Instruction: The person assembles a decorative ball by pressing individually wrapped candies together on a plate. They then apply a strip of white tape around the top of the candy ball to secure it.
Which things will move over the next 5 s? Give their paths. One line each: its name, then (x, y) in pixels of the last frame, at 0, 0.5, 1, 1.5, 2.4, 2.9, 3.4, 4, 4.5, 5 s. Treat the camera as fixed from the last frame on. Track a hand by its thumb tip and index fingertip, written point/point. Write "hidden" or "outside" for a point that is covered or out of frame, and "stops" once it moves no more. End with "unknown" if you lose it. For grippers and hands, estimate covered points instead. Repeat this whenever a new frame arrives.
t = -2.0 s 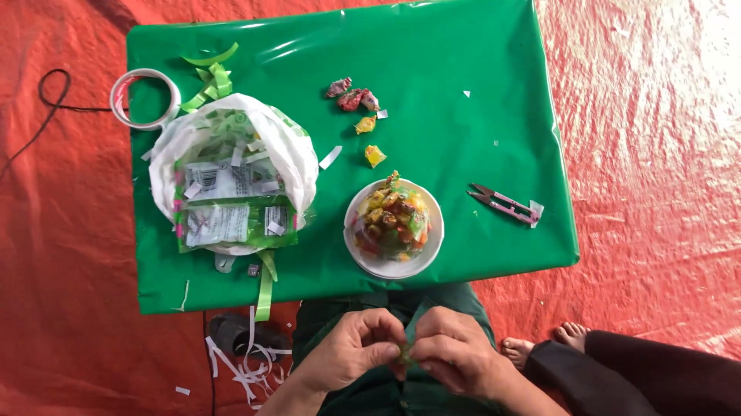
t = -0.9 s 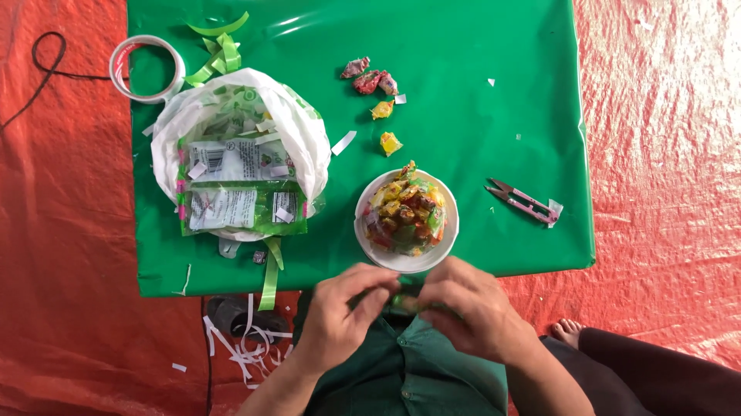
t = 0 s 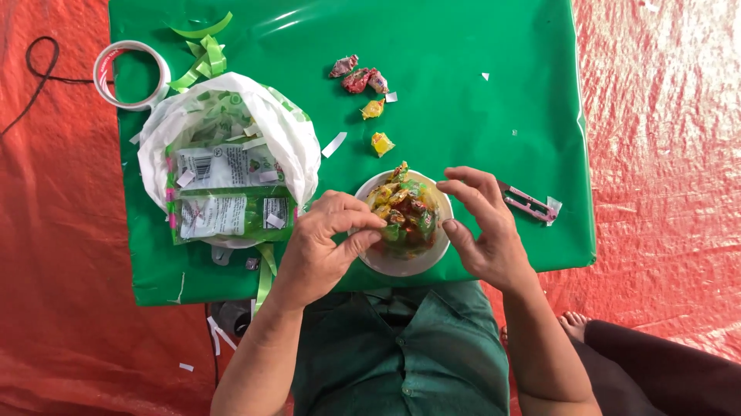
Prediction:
left hand: (379, 228)/(385, 226) (387, 223)/(386, 217) (403, 245)/(389, 220) (387, 246)/(371, 223) (403, 239)/(382, 220) (407, 239)/(381, 222) (408, 247)/(389, 174) (403, 233)/(401, 181) (403, 231)/(403, 184) (409, 243)/(398, 181)
right hand: (449, 219)/(440, 185) (420, 255)/(419, 182) (409, 256)/(416, 182) (412, 255)/(417, 182) (412, 259)/(414, 183) (413, 257)/(415, 180) (434, 251)/(421, 176) (424, 238)/(413, 181) (421, 238)/(409, 183) (426, 243)/(417, 177)

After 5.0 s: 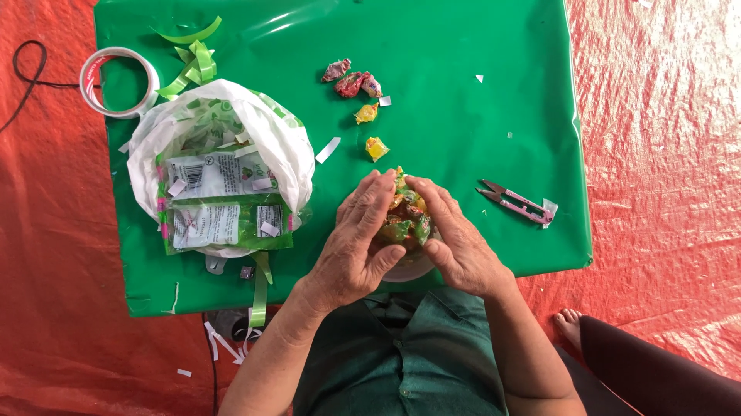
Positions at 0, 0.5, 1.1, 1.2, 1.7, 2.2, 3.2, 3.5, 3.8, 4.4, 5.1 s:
left hand: (407, 249)/(395, 187) (389, 247)/(384, 186) (420, 256)/(403, 186) (424, 257)/(406, 186) (425, 248)/(411, 192) (422, 250)/(408, 189) (393, 224)/(404, 195) (389, 225)/(399, 181) (397, 219)/(403, 192) (404, 222)/(411, 202) (392, 224)/(404, 200)
right hand: (425, 248)/(415, 181) (456, 230)/(437, 184) (427, 237)/(433, 225) (425, 235)/(432, 224) (426, 230)/(429, 221) (425, 231)/(430, 222) (436, 232)/(413, 194) stops

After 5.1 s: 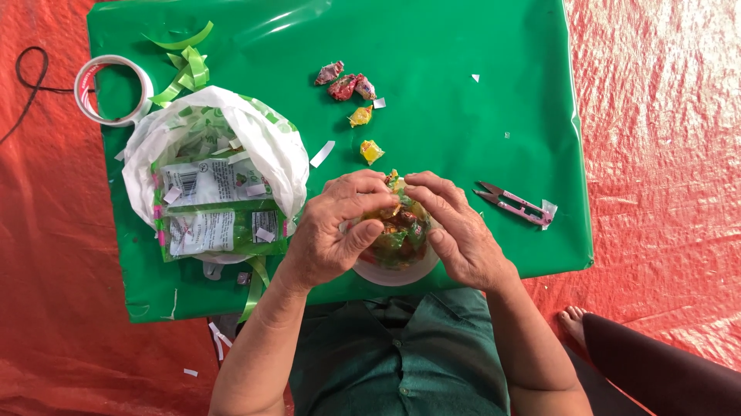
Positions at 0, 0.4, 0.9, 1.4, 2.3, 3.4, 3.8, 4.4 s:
left hand: (383, 226)/(396, 201) (333, 258)/(332, 202) (310, 259)/(311, 229) (212, 205)/(224, 191) (258, 122)/(256, 84) (228, 135)/(235, 151) (220, 131)/(225, 143) (223, 146)/(228, 147)
right hand: (432, 235)/(405, 189) (534, 219)/(543, 185) (563, 209)/(572, 184) (548, 204)/(550, 180) (531, 197)/(523, 177) (523, 195)/(517, 175) stops

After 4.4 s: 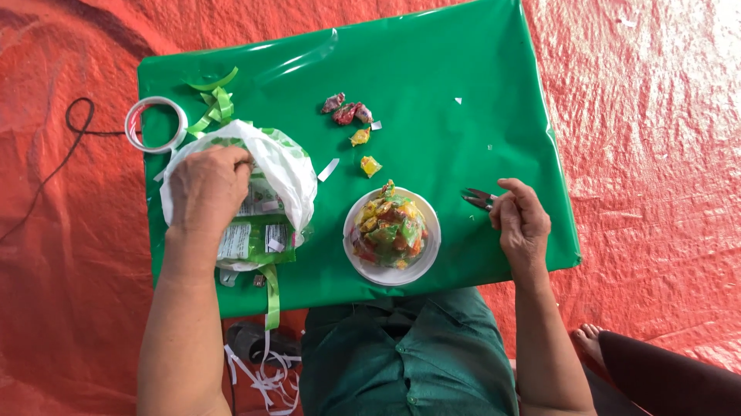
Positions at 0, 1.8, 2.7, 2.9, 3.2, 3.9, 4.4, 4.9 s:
roll of white tape: (156, 125) (156, 125) (60, 231) (186, 336) (234, 349) (262, 333) (265, 333) (268, 326)
left hand: (244, 163)/(249, 164) (160, 273)/(165, 254) (156, 248)/(138, 246) (261, 336)/(250, 331) (297, 351)/(285, 356) (286, 357)/(276, 362) (312, 358)/(316, 352) (325, 347)/(321, 339)

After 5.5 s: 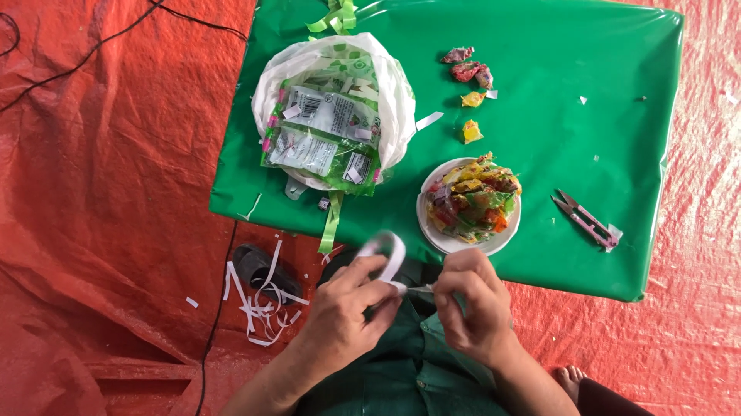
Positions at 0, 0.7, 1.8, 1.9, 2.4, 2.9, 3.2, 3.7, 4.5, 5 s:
roll of white tape: (376, 261) (401, 286) (409, 277) (410, 278) (401, 279) (414, 287) (413, 290) (423, 281) (389, 225) (406, 209)
left hand: (398, 297)/(398, 292) (408, 324)/(404, 325) (412, 307)/(405, 314) (411, 309)/(405, 315) (388, 310)/(384, 316) (395, 331)/(394, 299) (425, 332)/(450, 273) (441, 326)/(418, 313) (404, 256)/(398, 256) (416, 237)/(417, 231)
right hand: (441, 292)/(436, 291) (475, 320)/(468, 313) (470, 301)/(446, 275) (460, 296)/(435, 275) (478, 293)/(475, 299) (509, 293)/(505, 300) (492, 307)/(490, 314) (485, 316)/(484, 320) (531, 256)/(529, 261) (538, 226)/(539, 228)

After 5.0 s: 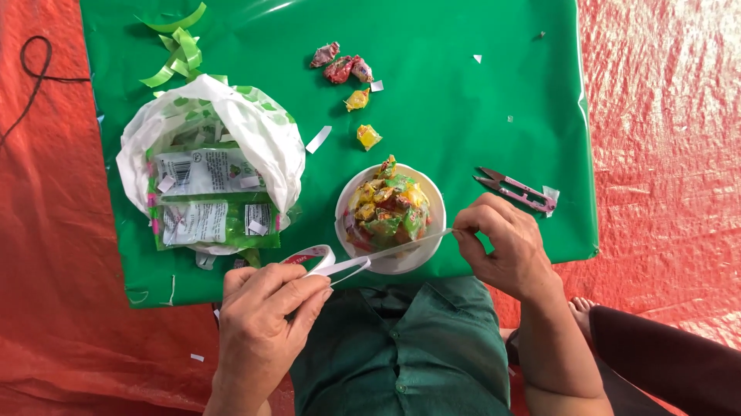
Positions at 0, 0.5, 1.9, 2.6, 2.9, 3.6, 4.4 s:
roll of white tape: (303, 265) (299, 249) (303, 237) (279, 241) (266, 247) (277, 247) (287, 237)
left hand: (329, 286)/(325, 282) (324, 270)/(321, 265) (326, 265)/(321, 252) (309, 247)/(315, 243) (299, 246)/(316, 245) (311, 250)/(314, 235) (337, 262)/(330, 197)
right hand: (459, 225)/(459, 227) (450, 210)/(448, 214) (424, 202)/(417, 188) (422, 184)/(410, 175) (363, 205)/(345, 193) (448, 232)/(429, 172) (421, 239)/(395, 177)

